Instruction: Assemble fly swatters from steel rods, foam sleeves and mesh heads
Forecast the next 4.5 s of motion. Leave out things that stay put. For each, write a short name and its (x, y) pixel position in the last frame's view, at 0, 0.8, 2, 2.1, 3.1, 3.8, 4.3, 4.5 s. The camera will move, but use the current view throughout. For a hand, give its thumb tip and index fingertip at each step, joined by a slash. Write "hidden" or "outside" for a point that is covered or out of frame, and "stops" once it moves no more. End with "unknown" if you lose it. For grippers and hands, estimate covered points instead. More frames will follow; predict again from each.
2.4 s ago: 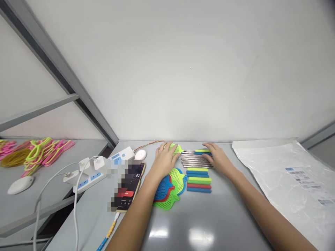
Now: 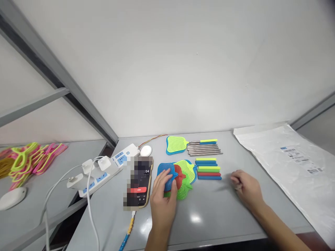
blue mesh swatter head: (166, 174) (170, 175) (169, 173) (170, 173) (170, 178) (171, 177) (171, 180) (180, 165)
telescopic steel rod: (234, 181) (196, 178) (195, 176) (195, 176) (196, 177) (198, 176) (187, 175) (199, 160)
left hand: (174, 182)/(173, 175) (181, 184)/(182, 182) (180, 184)/(182, 181) (180, 183)/(182, 181) (174, 182)/(171, 172) (178, 182)/(170, 170) (178, 185)/(171, 173) (161, 189)/(168, 183)
right hand: (231, 176)/(232, 179) (203, 180)/(193, 176) (204, 178)/(195, 173) (204, 178)/(195, 173) (204, 179)/(195, 174) (204, 179)/(197, 174) (182, 177)/(193, 184) (197, 168)/(202, 176)

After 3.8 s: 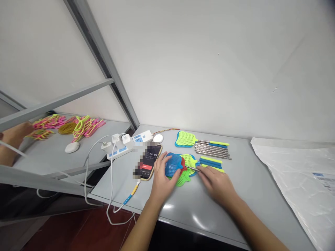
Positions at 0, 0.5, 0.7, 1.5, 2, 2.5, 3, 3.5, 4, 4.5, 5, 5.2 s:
blue mesh swatter head: (173, 165) (172, 166) (182, 156) (193, 156) (179, 155) (177, 155) (177, 157) (178, 156) (179, 156) (184, 158) (178, 150) (180, 148)
telescopic steel rod: (197, 170) (186, 165) (200, 155) (217, 170) (203, 176) (205, 176) (204, 177) (205, 177) (208, 176) (209, 176) (202, 176) (201, 183)
left hand: (177, 169)/(172, 157) (176, 171)/(173, 160) (161, 168)/(168, 166) (197, 159)/(198, 155) (188, 160)/(189, 155) (187, 160)/(186, 155) (186, 160)/(185, 157) (187, 162)/(189, 160) (192, 162)/(196, 161) (200, 165)/(203, 167) (189, 157)/(196, 159) (185, 153)/(191, 148)
right hand: (202, 174)/(197, 169) (181, 165)/(189, 174) (196, 161)/(199, 170) (210, 175)/(207, 173) (204, 180)/(199, 176) (205, 179)/(201, 174) (204, 180)/(200, 175) (205, 180)/(201, 174) (208, 179)/(203, 171) (209, 180)/(204, 171) (203, 180)/(197, 171) (200, 189)/(195, 186)

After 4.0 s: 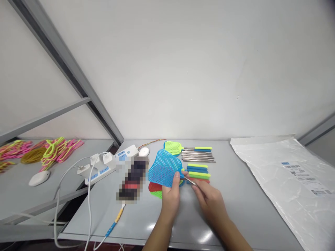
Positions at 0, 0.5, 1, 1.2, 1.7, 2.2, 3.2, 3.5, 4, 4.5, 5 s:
blue mesh swatter head: (165, 169) (169, 170) (162, 163) (164, 160) (167, 158) (153, 162) (120, 192) (94, 217) (96, 229) (91, 239) (110, 208)
telescopic steel rod: (194, 184) (196, 184) (189, 185) (188, 193) (188, 189) (179, 190) (169, 215) (162, 222) (191, 246) (191, 248) (192, 236)
blue foam sleeve: (199, 187) (199, 187) (199, 187) (199, 187) (199, 187) (199, 187) (196, 194) (207, 203) (211, 233) (214, 227) (218, 233)
left hand: (177, 173)/(182, 171) (185, 175)/(189, 176) (173, 168)/(182, 169) (168, 165)/(175, 159) (174, 162)/(185, 161) (171, 171)/(181, 173) (154, 194)/(152, 214) (143, 206)/(142, 229) (160, 218)/(171, 239) (155, 220)/(167, 241) (164, 207)/(173, 228)
right hand: (195, 188)/(190, 180) (196, 188)/(191, 180) (190, 189)/(183, 181) (187, 200)/(182, 197) (190, 196)/(180, 187) (181, 197)/(172, 195) (203, 194)/(199, 191) (207, 204)/(203, 196) (206, 214)/(203, 222) (205, 215)/(202, 218) (210, 220)/(212, 228)

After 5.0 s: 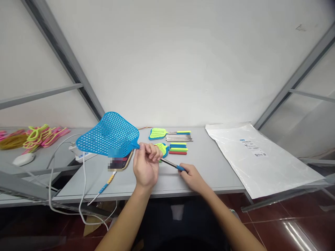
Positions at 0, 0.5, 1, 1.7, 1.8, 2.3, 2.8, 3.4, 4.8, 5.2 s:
blue mesh swatter head: (109, 135) (145, 139) (158, 123) (176, 115) (180, 117) (181, 118) (186, 121) (189, 124) (145, 128) (141, 132)
telescopic steel rod: (162, 160) (173, 157) (175, 149) (179, 146) (180, 147) (178, 148) (181, 152) (184, 154) (164, 150) (163, 154)
blue foam sleeve: (184, 170) (183, 167) (182, 161) (179, 159) (180, 160) (178, 162) (180, 163) hidden (172, 158) (171, 160)
left hand: (145, 144)/(150, 154) (169, 148)/(173, 159) (175, 140)/(177, 141) (181, 126)/(180, 141) (184, 127)/(183, 142) (182, 128)/(181, 143) (187, 133)/(184, 149) (189, 137)/(186, 152) (154, 136)/(162, 143) (158, 145)/(166, 146)
right hand: (182, 172)/(183, 176) (182, 172)/(182, 174) (181, 167)/(177, 168) (178, 169)/(183, 172) (178, 170)/(184, 172) (176, 166)/(181, 168) (179, 165)/(181, 168) (179, 164)/(179, 167) (176, 166)/(180, 173) (175, 168)/(180, 176)

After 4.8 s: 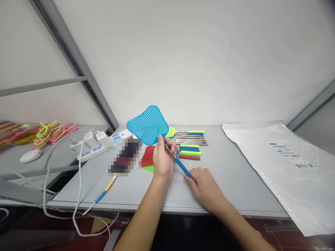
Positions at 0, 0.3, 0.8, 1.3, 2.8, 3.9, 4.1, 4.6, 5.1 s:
blue mesh swatter head: (148, 125) (143, 129) (138, 150) (153, 167) (137, 148) (104, 151) (94, 150) (103, 150) (88, 133)
telescopic steel rod: (173, 154) (170, 158) (176, 170) (190, 180) (189, 159) (186, 164) (184, 163) (184, 165) (180, 160)
blue foam sleeve: (184, 168) (182, 171) (188, 176) (202, 184) (229, 169) (241, 174) stops
left hand: (160, 135)/(170, 145) (164, 147)/(175, 149) (167, 162)/(178, 161) (174, 171)/(185, 170) (158, 147)/(172, 148) (155, 154)/(168, 158) (152, 152)/(166, 155) (184, 159)/(191, 160) (175, 152)/(184, 158)
right hand: (187, 175)/(193, 185) (186, 178)/(192, 188) (188, 179)/(186, 180) (197, 187)/(195, 186) (193, 161)/(193, 163) (209, 169)/(205, 169) (211, 169)/(207, 169) (208, 169)/(204, 169) (207, 166)/(206, 170)

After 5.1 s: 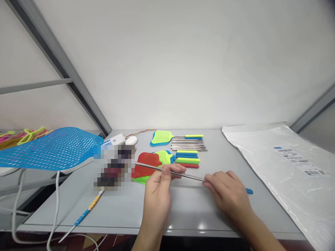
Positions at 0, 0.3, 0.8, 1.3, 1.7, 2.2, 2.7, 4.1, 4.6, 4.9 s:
blue mesh swatter head: (55, 149) (61, 142) (68, 135) (63, 111) (66, 98) (50, 95) (34, 92) (115, 126) (114, 134) (126, 136)
telescopic steel rod: (175, 174) (176, 172) (184, 171) (168, 150) (153, 142) (148, 140) (152, 137) (199, 137) (193, 143) (191, 141)
blue foam sleeve: (248, 191) (257, 194) (297, 207) (291, 193) (293, 189) (268, 180) (250, 173) hidden hidden hidden
left hand: (168, 166)/(180, 171) (161, 162)/(174, 169) (142, 152)/(156, 159) (190, 153)/(203, 157) (162, 141)/(175, 146) (145, 135)/(158, 140) (144, 130)/(154, 133) (149, 131)/(157, 131) (127, 134)/(137, 132) (137, 136)/(150, 135)
right hand: (208, 180)/(206, 183) (214, 182)/(213, 186) (239, 188)/(238, 190) (228, 172)/(229, 174) (232, 171)/(237, 176) (240, 173)/(245, 177) (246, 173)/(248, 176) unknown

